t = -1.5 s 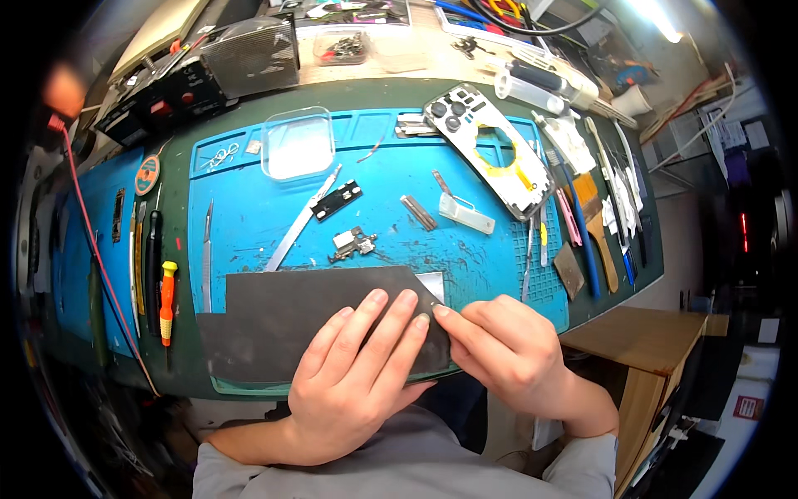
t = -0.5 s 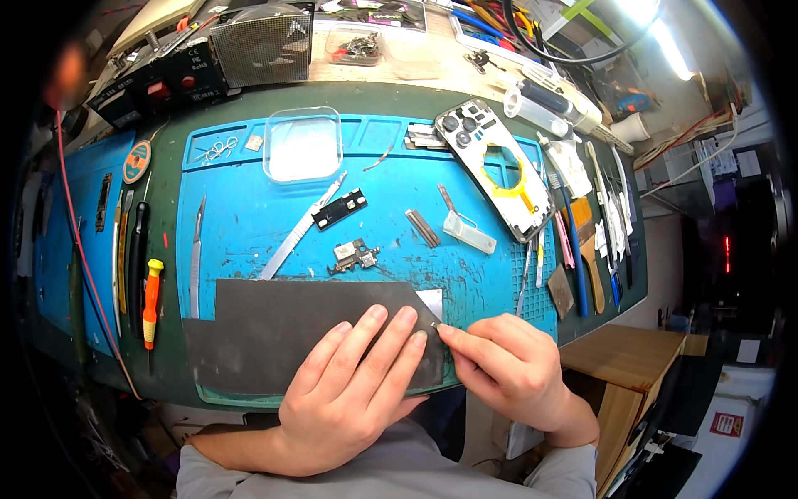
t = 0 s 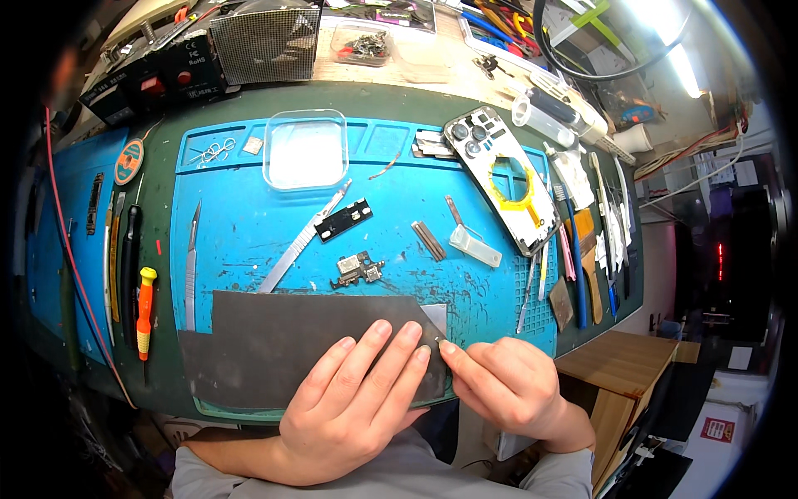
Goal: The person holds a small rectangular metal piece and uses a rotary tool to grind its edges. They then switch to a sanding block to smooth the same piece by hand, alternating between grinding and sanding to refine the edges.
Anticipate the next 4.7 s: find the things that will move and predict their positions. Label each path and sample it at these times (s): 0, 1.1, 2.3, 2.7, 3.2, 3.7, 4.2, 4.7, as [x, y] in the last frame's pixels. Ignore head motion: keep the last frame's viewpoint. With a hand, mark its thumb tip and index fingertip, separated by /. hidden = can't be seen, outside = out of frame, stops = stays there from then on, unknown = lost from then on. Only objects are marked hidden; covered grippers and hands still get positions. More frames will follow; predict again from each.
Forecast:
small thin metal blade: [439, 341] [436, 335] [433, 328] [435, 328] [431, 326] [436, 330] [438, 335] [432, 331]

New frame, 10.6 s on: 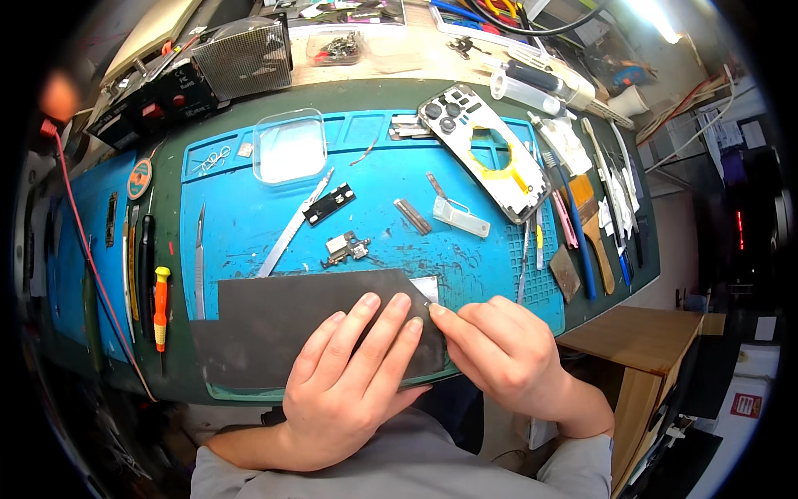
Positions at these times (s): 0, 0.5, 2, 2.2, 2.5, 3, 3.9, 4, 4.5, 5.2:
small thin metal blade: [429, 304] [435, 308] [441, 313] [480, 320] [454, 351] [444, 393] [448, 396] [448, 396] [463, 323] [459, 325]
left hand: [422, 379]/[407, 326] [423, 380]/[408, 328] [423, 381]/[411, 324] [431, 394]/[411, 323] [427, 385]/[409, 337] [433, 400]/[428, 390] [435, 409]/[431, 400] [435, 419]/[432, 416] [418, 390]/[409, 334] [430, 393]/[416, 347]
right hand: [464, 346]/[447, 310] [467, 350]/[449, 311] [470, 329]/[456, 314] [480, 323]/[476, 308] [476, 348]/[459, 326] [456, 403]/[443, 379] [446, 419]/[445, 385] [449, 412]/[448, 385] [468, 336]/[459, 316] [470, 326]/[466, 323]

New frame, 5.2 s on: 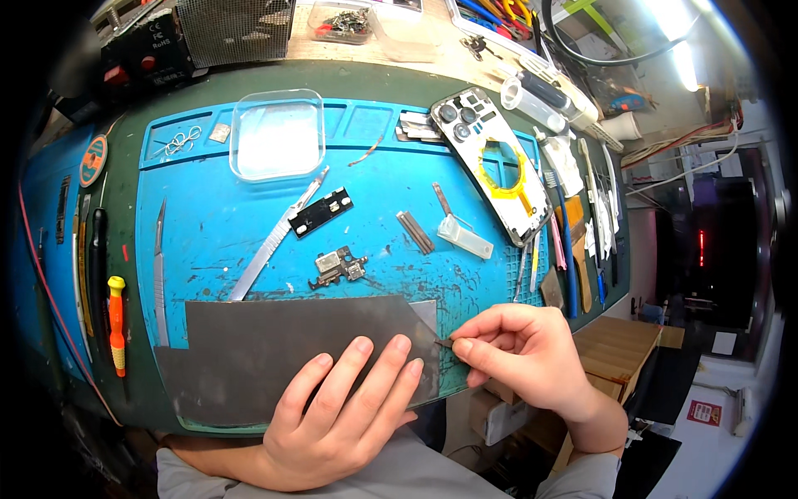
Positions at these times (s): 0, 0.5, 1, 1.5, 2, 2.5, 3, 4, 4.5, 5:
small thin metal blade: [445, 343] [445, 347] [434, 340] [431, 340] [444, 334] [427, 377] [405, 428] [422, 318] [402, 299] [392, 302]
dark gray sandpaper sheet: [297, 362] [297, 362] [297, 362] [297, 362] [297, 362] [297, 362] [297, 362] [59, 303] [70, 383] [70, 383]
green rotary tool with grinding disc: [45, 330] [45, 330] [45, 330] [45, 330] [45, 330] [45, 330] hidden hidden [272, 417] [323, 408]
right hand: [458, 345]/[451, 340] [459, 346]/[451, 340] [465, 370]/[445, 342] [463, 375]/[441, 342] [473, 349]/[457, 328] [506, 318]/[505, 318] [422, 414]/[431, 428] [429, 326]/[431, 320] [415, 313]/[410, 298] [412, 312]/[411, 295]

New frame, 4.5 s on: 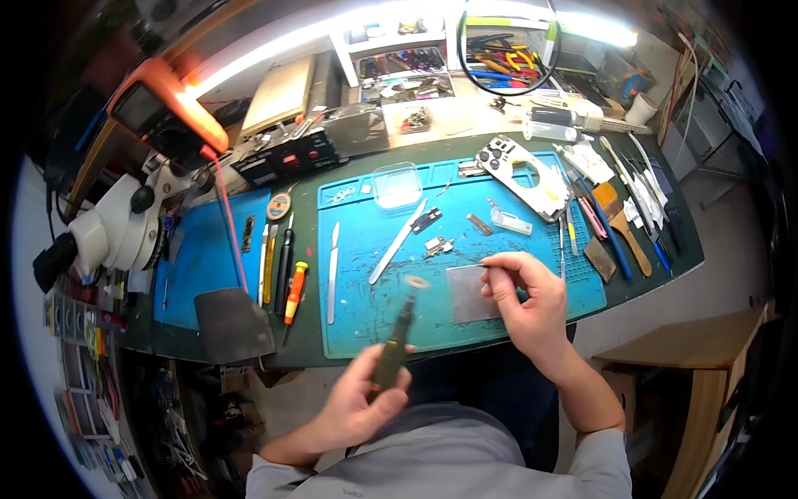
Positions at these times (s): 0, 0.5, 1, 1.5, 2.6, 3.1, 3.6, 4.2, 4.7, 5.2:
small thin metal blade: [481, 266] [476, 270] [486, 303] [481, 299] [480, 315] stops
green rotary tool with grinding disc: [395, 349] [438, 345] [439, 382] [442, 363] [448, 375] stops
left hand: [392, 386]/[397, 346] [429, 392]/[447, 359] [438, 425]/[455, 389] [445, 408]/[458, 367] [448, 416]/[461, 377] stops
right hand: [491, 274]/[486, 264] [491, 278]/[486, 263] [494, 311]/[486, 284] [488, 309]/[487, 287] [485, 317]/[485, 305] [486, 316]/[486, 307] [493, 324]/[484, 300] stops

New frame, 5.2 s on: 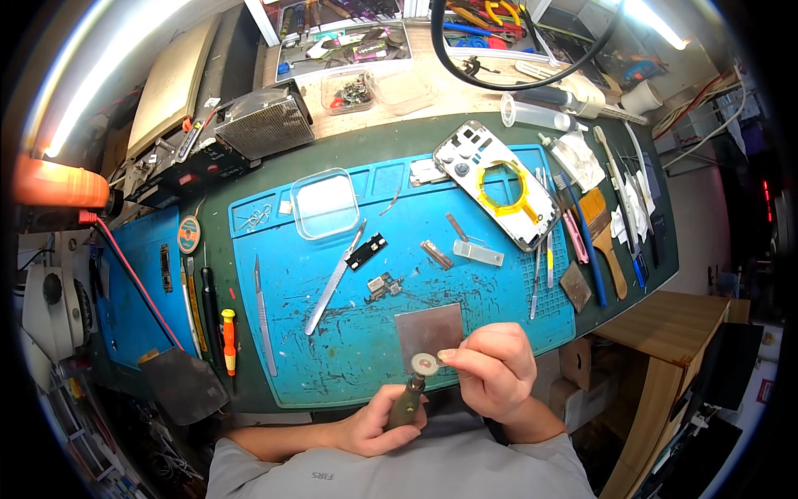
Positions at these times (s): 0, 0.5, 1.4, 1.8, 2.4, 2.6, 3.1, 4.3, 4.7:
small thin metal blade: [438, 358] [437, 357] [438, 359] [438, 359] [456, 331] [454, 332] [454, 336] [439, 362] [439, 363]
right hand: [452, 358]/[441, 349] [454, 359]/[441, 348] [451, 357]/[441, 349] [451, 358]/[440, 351] [447, 346]/[460, 327] [448, 346]/[458, 326] [447, 346]/[459, 325] [455, 354]/[444, 356] [454, 349]/[445, 356]

